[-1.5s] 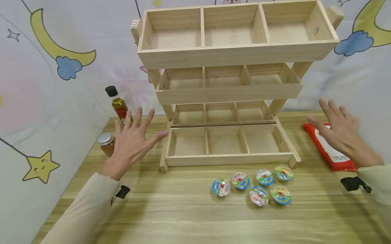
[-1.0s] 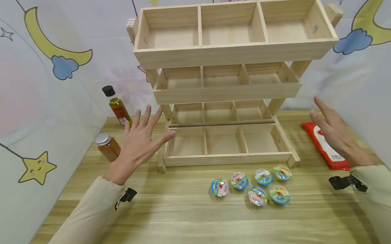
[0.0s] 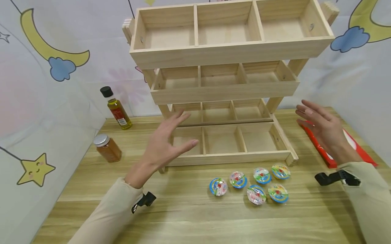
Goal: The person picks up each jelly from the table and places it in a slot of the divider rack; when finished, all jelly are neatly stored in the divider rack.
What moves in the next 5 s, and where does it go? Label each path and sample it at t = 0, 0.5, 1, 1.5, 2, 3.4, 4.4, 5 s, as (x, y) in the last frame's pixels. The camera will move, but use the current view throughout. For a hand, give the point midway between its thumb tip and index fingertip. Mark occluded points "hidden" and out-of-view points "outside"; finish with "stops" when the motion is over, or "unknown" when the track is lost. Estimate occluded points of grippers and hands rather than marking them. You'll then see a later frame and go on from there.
pink and blue jelly cup: (218, 187) (218, 187) (218, 187) (218, 187) (218, 187) (218, 187) (235, 167) (252, 147)
left hand: (190, 127) (201, 139) (211, 155) (216, 169) (216, 179) (215, 185) (230, 167) (248, 148)
right hand: (298, 107) (291, 113) (284, 121) (279, 129) stops

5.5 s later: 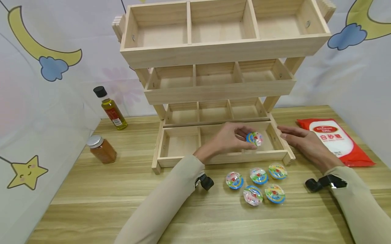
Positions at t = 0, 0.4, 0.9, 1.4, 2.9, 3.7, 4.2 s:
pink and blue jelly cup: (255, 140) (256, 136) (257, 133) (258, 133) (264, 133) stops
left hand: (251, 139) (253, 135) (254, 133) (254, 133) (261, 133) (257, 131) (254, 134)

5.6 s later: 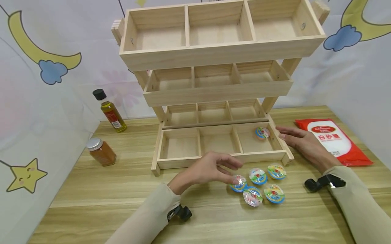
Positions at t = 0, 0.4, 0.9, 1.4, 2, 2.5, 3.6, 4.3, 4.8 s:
pink and blue jelly cup: (239, 184) (239, 184) (239, 184) (238, 183) (238, 181) (238, 174) (258, 144) (264, 140) (268, 142)
left hand: (236, 173) (233, 178) (232, 181) (232, 182) (231, 180) (232, 174) (252, 144) (258, 140) (261, 142)

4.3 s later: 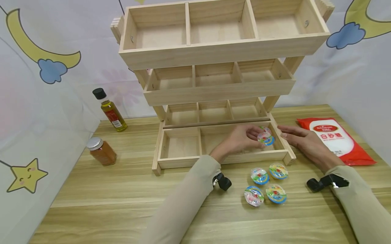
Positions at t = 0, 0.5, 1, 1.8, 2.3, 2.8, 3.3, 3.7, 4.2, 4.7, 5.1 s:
left hand: (259, 139) (263, 141) (264, 141) (263, 144) (261, 144) (258, 143) (253, 149) (251, 169) (255, 187) (252, 193) (251, 197)

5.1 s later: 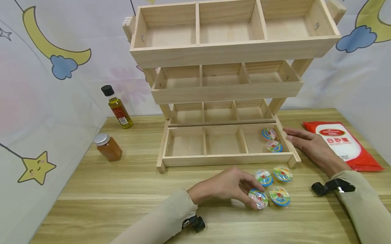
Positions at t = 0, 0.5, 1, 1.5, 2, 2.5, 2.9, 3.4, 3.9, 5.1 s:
pink and blue jelly cup: (258, 199) (258, 199) (257, 198) (255, 191) (247, 161) (240, 139) (233, 133) (231, 130) (231, 130) (232, 134)
left hand: (255, 198) (255, 199) (254, 199) (252, 190) (244, 160) (237, 140) (231, 133) (230, 129) (230, 130) (231, 134)

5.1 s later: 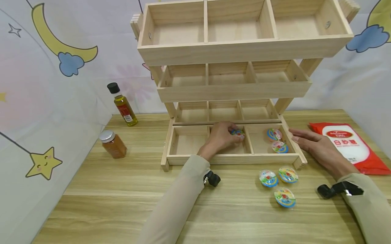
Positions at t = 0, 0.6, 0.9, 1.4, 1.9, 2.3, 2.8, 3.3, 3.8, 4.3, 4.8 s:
white and blue jelly cup: (269, 179) (269, 179) (269, 179) (269, 179) (269, 179) (269, 179) (269, 179) (269, 179) (268, 180) (264, 172) (251, 151)
left hand: (236, 133) (235, 134) (232, 132) (242, 140) (257, 159) (262, 169) (264, 178) (264, 178) (263, 179) (259, 172) (247, 152)

